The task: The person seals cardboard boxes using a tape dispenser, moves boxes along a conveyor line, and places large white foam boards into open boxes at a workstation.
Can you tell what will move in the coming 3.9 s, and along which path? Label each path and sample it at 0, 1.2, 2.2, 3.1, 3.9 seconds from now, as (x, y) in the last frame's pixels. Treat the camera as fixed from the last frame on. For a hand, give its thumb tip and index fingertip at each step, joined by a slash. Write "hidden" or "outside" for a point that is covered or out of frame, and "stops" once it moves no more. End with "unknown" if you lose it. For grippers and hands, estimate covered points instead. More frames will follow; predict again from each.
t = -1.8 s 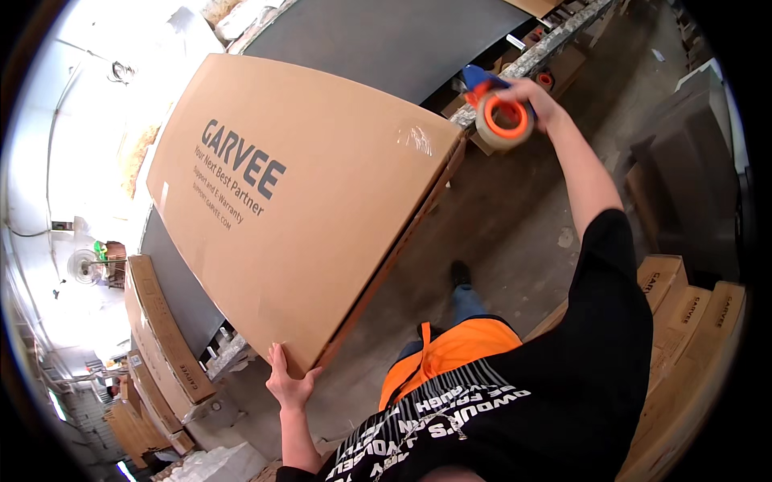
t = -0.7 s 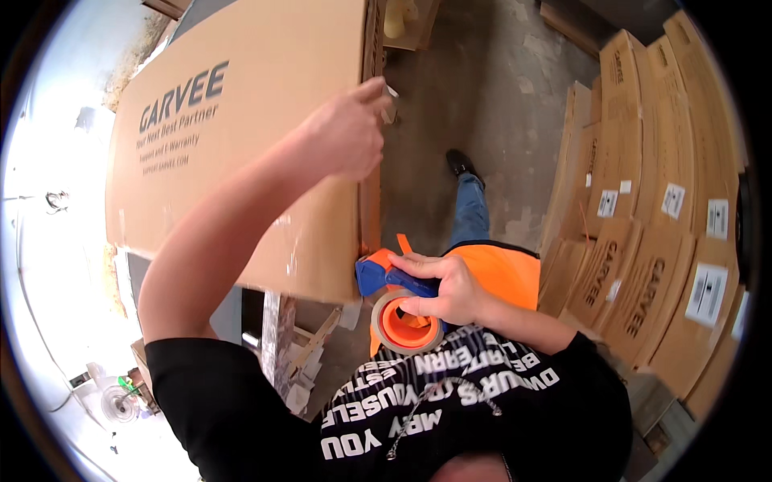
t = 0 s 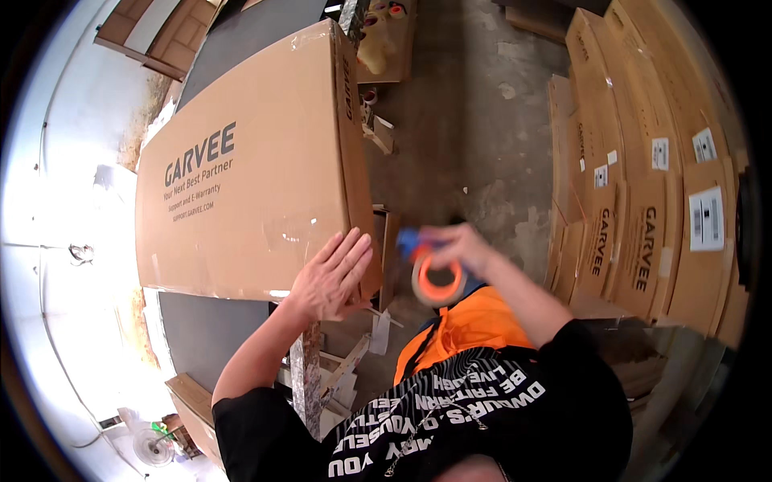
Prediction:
large GARVEE cardboard box: (256, 181) (257, 195) (261, 190) (244, 182) (232, 153)
blue and orange tape dispenser: (432, 268) (317, 329) (361, 384) (430, 96) (406, 133)
left hand: (369, 305)/(368, 248) (357, 305)/(379, 275) (383, 309)/(371, 276) (370, 137)/(308, 106) (347, 78)/(320, 85)
right hand: (434, 262)/(419, 235) (331, 346)/(323, 327) (382, 381)/(370, 376) (433, 89)/(417, 73) (397, 121)/(380, 134)

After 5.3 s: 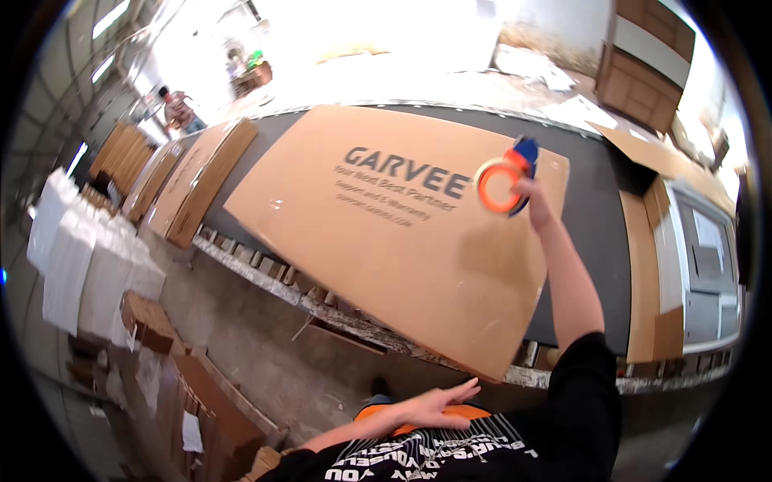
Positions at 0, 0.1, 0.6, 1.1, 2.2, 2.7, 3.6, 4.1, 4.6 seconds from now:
large GARVEE cardboard box: (404, 223) (404, 223) (390, 210) (411, 213) (437, 200) (424, 211) (401, 265) (404, 283) (391, 248)
blue and orange tape dispenser: (507, 178) (451, 227) (439, 195) stops
left hand: (457, 424)/(470, 380) (409, 367)/(414, 350) (259, 211)/(260, 218) (236, 237)/(245, 237) (295, 176)/(289, 170) (297, 167)/(296, 173) (303, 351)/(304, 316) (335, 356)/(345, 327) (387, 378)/(405, 355)
right hand: (518, 192)/(515, 182) (461, 229)/(455, 222) (459, 314)/(479, 301) (510, 320)/(525, 312) (377, 312)/(416, 314) (384, 307)/(426, 319) (428, 377)/(424, 371) (485, 436)/(478, 413) (491, 351)/(532, 345)

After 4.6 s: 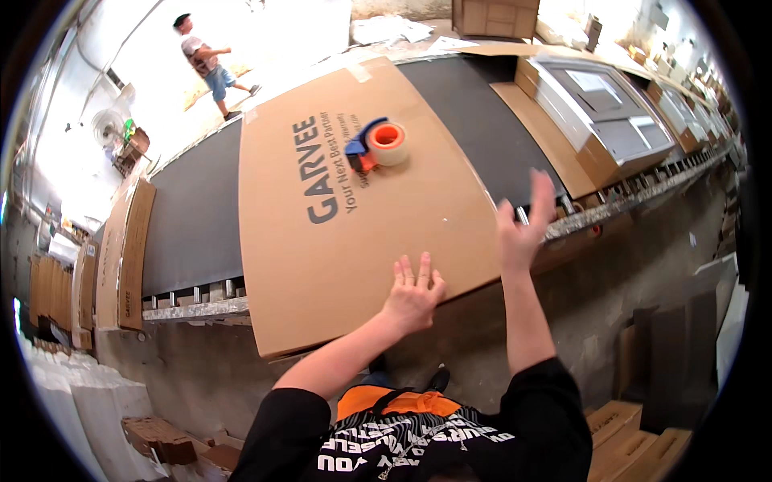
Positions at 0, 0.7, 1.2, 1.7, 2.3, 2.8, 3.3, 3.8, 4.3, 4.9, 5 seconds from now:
large GARVEE cardboard box: (362, 199) (351, 193) (342, 201) (332, 205) (283, 214) (287, 231) (324, 228) (341, 224) (367, 209) (308, 237) (295, 236)
blue and orange tape dispenser: (378, 146) (495, 197) (517, 311) (448, 351) (324, 317) (325, 387) (398, 373) (513, 264) (396, 344) (291, 363) (268, 366)
left hand: (429, 306)/(433, 272) (440, 310)/(446, 275) (426, 308)/(434, 269) (437, 301)/(442, 258) (304, 342)/(291, 299) (296, 346)/(267, 299) (278, 348)/(247, 299) (440, 305)/(433, 261) (478, 318)/(488, 302) (361, 331)/(368, 314) (323, 342)/(331, 323)
right hand: (505, 208)/(531, 180) (501, 197)/(503, 173) (505, 310)/(511, 290) (456, 324)/(455, 314) (327, 323)/(328, 292) (311, 380)/(323, 370) (397, 378)/(402, 354) (522, 262)/(510, 254) (414, 344)/(430, 320) (289, 368)/(314, 354) (264, 371)/(289, 361)

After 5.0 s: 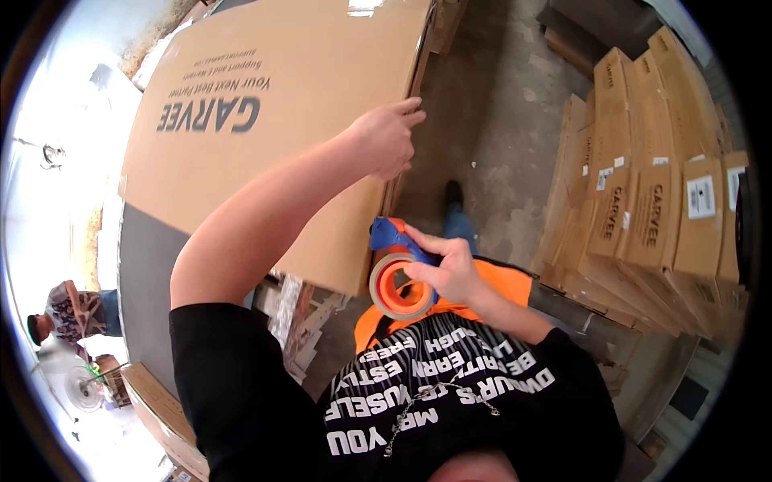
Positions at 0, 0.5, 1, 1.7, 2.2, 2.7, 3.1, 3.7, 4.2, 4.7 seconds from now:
large GARVEE cardboard box: (265, 127) (261, 190) (272, 183) (280, 154) (300, 85) (342, 6) (322, 6) (299, 2) outside hidden
blue and orange tape dispenser: (399, 272) (331, 313) (425, 253) (367, 333) (516, 168) (378, 32) (441, 130) (514, 51) outside outside
left hand: (403, 173)/(385, 158) (364, 291)/(373, 277) (359, 295)/(369, 224) (348, 309)/(353, 242) (410, 64)/(414, 35) (429, 58)/(393, 17) (409, 60)/(400, 61) (395, 63)/(383, 65) (536, 2)/outside outside
right hand: (408, 271)/(406, 232) (328, 327)/(329, 304) (428, 263)/(422, 234) (386, 340)/(369, 324) (521, 174)/(522, 151) (383, 26)/(360, 26) (448, 127)/(423, 128) (518, 51)/(513, 43) outside/(558, 7) outside

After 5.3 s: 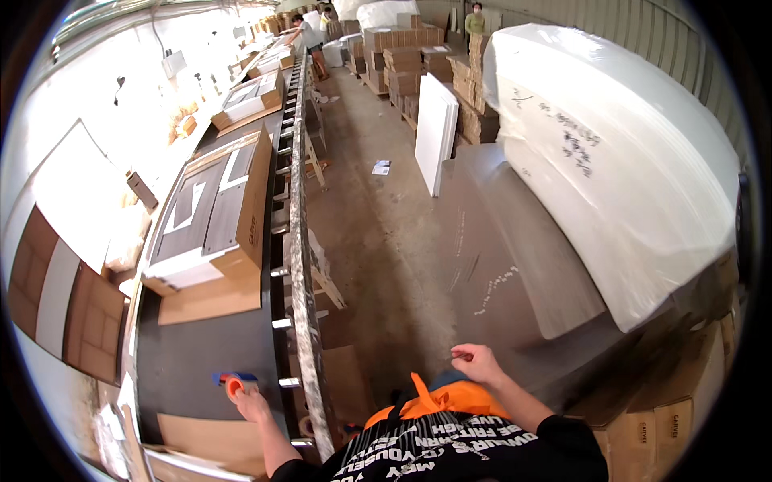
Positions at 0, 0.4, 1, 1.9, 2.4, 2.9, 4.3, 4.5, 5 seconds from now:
blue and orange tape dispenser: (235, 384) (229, 355) hidden hidden hidden hidden hidden (227, 385) (227, 385)
white foam board: (433, 133) (433, 133) (433, 133) (433, 133) (432, 129) (422, 131) (371, 63) (319, 67) (247, 122)
left hand: (251, 389)/(244, 391) (264, 356)/(242, 355) (320, 210)/(315, 200) (334, 204)/(330, 209) (347, 178)/(341, 186) (356, 193)/(349, 201) (370, 71)/(355, 79) (355, 66)/(340, 70) (321, 107)/(299, 115)
right hand: (454, 361)/(454, 350) (396, 269)/(395, 263) (406, 164)/(409, 162) (449, 116)/(463, 105) (452, 137)/(460, 122) (442, 132)/(448, 125) (435, 70)/(429, 78) (399, 81)/(393, 90) (331, 111)/(322, 113)

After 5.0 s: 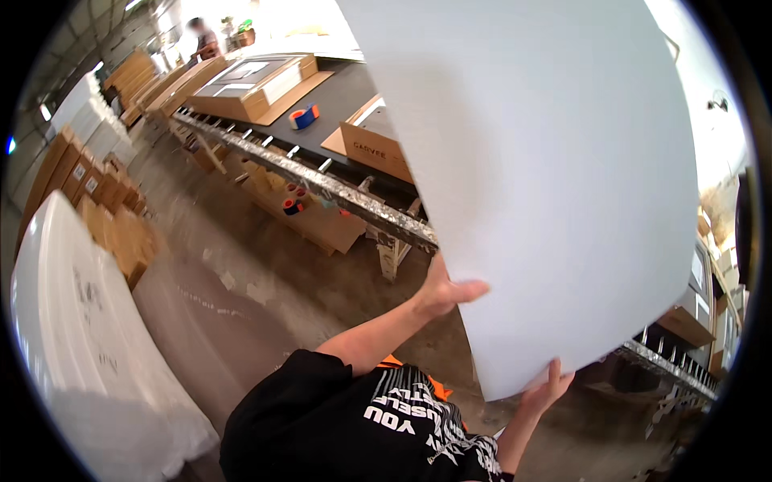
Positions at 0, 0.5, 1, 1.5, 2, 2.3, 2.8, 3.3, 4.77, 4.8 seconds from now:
white foam board: (543, 169) (428, 135) (422, 149) (491, 121) (452, 149) (497, 170) stops
white foam board: hidden (354, 154) (381, 196) (280, 106) (178, 116) (332, 81) (539, 162) (683, 253) hidden hidden
white foam board: hidden hidden hidden (254, 197) (172, 229) (258, 213) (382, 197) (488, 92) (273, 47) (285, 33)
left hand: (482, 289)/(488, 241) (370, 166)/(384, 157) (374, 172)/(369, 163) (226, 149)/(236, 147) (138, 194)/(149, 189) (230, 151)/(242, 149) (402, 105)/(412, 113) (427, 105)/(424, 115) (224, 201)/(226, 193) (226, 207)/(227, 202)
right hand: (553, 361)/(569, 348) (504, 249)/(505, 238) (504, 211)/(497, 204) (571, 186)/(566, 179) (556, 200)/(564, 184) (524, 138)/(555, 150) (610, 293)/(610, 293) (664, 307)/(666, 313) (328, 88)/(326, 84) (327, 73)/(327, 70)

